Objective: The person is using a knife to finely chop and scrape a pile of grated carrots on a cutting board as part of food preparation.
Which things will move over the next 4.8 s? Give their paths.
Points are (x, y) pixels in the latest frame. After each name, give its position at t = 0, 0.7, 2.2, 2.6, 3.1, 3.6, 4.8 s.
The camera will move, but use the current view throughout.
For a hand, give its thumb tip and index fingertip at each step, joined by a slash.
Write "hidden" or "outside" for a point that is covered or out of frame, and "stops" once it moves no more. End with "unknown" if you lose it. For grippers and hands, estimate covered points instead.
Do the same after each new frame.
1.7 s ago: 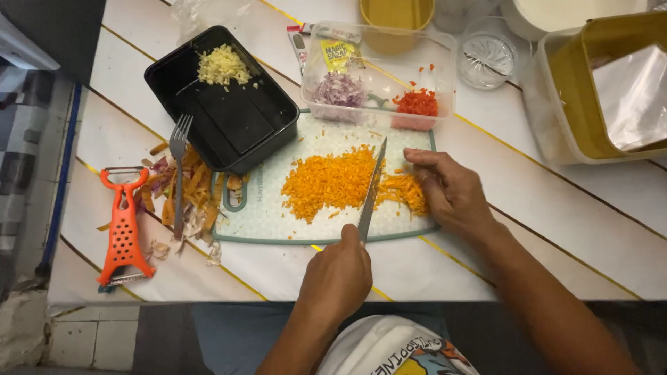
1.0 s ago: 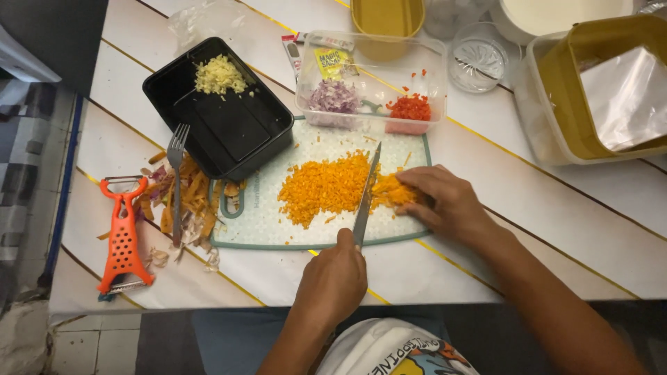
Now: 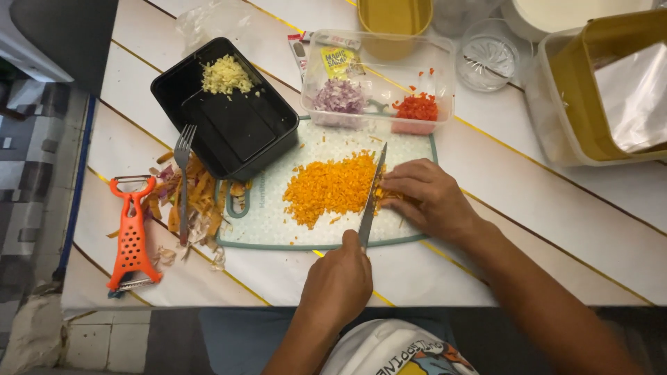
left hand: (361, 253)/(354, 258) (362, 254)/(355, 259) (364, 247)/(357, 252) (364, 249)/(357, 255) (364, 252)/(356, 257) (357, 258)/(359, 257) (357, 271)/(364, 259)
right hand: (381, 205)/(380, 185) (388, 212)/(388, 185) (391, 208)/(395, 178) (407, 205)/(406, 184) (388, 202)/(390, 181) (388, 195)/(388, 189) (388, 194)/(392, 188)

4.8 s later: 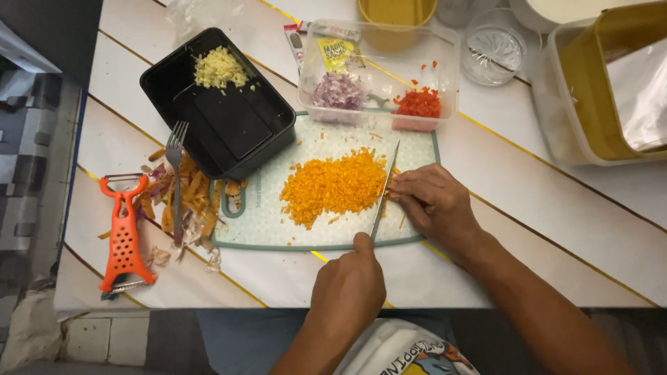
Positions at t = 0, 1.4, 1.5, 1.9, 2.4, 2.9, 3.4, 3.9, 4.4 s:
left hand: (357, 274)/(364, 261) (352, 270)/(357, 263) (354, 266)/(360, 258) (352, 260)/(349, 258) (354, 258)/(351, 258) (356, 260)/(348, 261) (365, 257)/(357, 259) (361, 265)/(362, 263) (371, 246)/(362, 252)
right hand: (389, 196)/(393, 190) (392, 196)/(393, 189) (391, 196)/(393, 191) (392, 195)/(394, 188) (392, 196)/(394, 191) (394, 194)/(394, 188) (393, 194)/(393, 187) (392, 193)/(395, 186) (402, 202)/(399, 178)

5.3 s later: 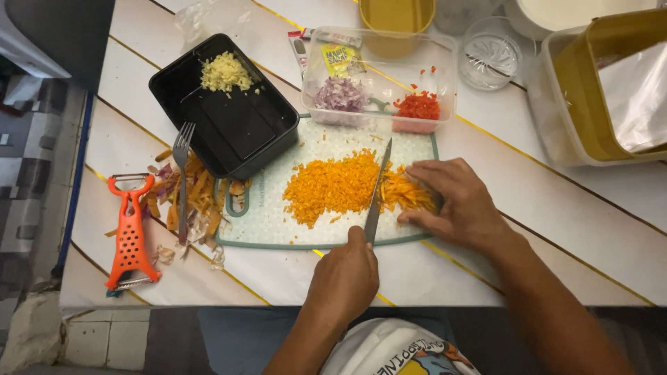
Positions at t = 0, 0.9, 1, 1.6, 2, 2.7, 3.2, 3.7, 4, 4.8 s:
kitchen knife: (377, 198) (376, 199) (377, 198) (378, 199) (375, 195) (381, 202) (374, 201) (383, 200) (380, 199) (391, 195)
bunch of carrot strips: (405, 191) (403, 188) (407, 189) (405, 190) (390, 186) (393, 187) (397, 188) stops
left hand: (369, 249)/(363, 255) (369, 250)/(363, 256) (370, 249)/(363, 255) (370, 250)/(363, 256) (367, 248)/(360, 253) (358, 263)/(361, 260) (365, 257)/(358, 262) (367, 256)/(363, 256) (370, 257)/(362, 258) (373, 259)/(372, 256)
right hand: (401, 222)/(408, 171) (400, 203)/(399, 172) (406, 215)/(407, 170) (391, 207)/(393, 169) (387, 198)/(392, 189) (388, 192)/(391, 188) (401, 200)/(402, 183) (400, 196)/(399, 188) stops

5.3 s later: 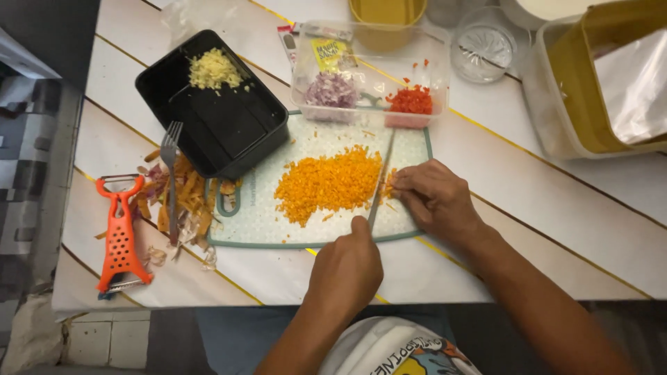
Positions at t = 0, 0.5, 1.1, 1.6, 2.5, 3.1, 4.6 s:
left hand: (357, 251)/(362, 247) (362, 260)/(366, 251) (363, 263)/(367, 255) (359, 258)/(365, 251) (368, 247)/(362, 249) (365, 251)/(370, 244) (365, 244)/(357, 251)
right hand: (392, 189)/(394, 188) (390, 189)/(395, 188) (392, 190)/(396, 189) (391, 202)/(393, 185) (395, 192)/(395, 186) (394, 191)/(395, 186) (408, 210)/(413, 180)

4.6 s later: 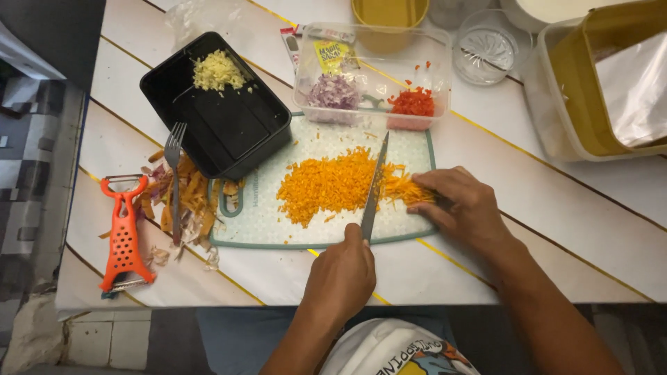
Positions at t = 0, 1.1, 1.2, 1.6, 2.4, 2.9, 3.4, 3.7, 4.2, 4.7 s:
right hand: (409, 211)/(414, 181) (434, 176)/(438, 163) (448, 181)/(449, 175) (460, 228)/(459, 205) (448, 180)/(451, 182) (459, 203)/(453, 201) (460, 184)/(455, 175) (436, 195)/(417, 187) (449, 197)/(442, 174) (461, 186)/(458, 179)

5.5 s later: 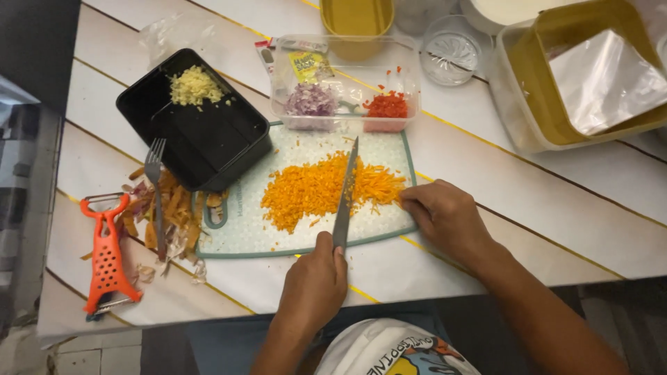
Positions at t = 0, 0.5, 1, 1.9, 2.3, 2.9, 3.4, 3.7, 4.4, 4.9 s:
kitchen knife: (345, 200) (343, 203) (343, 200) (337, 200) (356, 198) (361, 191) (354, 196) (359, 194) stops
bunch of carrot strips: (380, 186) (378, 186) (374, 187) (364, 184) (366, 185) stops
left hand: (342, 251)/(332, 257) (340, 255)/(331, 261) (339, 254)/(332, 261) (334, 257)/(325, 261) (344, 260)/(339, 263) (343, 256)/(349, 249) (344, 258)/(341, 257) (340, 262)/(345, 255) (343, 258)/(347, 251) (342, 267)/(347, 256)
right hand: (406, 202)/(403, 197) (385, 216)/(382, 167) (375, 207)/(369, 172) (366, 201)/(366, 184) (364, 194)/(365, 189) (365, 191)/(368, 188) (365, 191)/(371, 189) stops

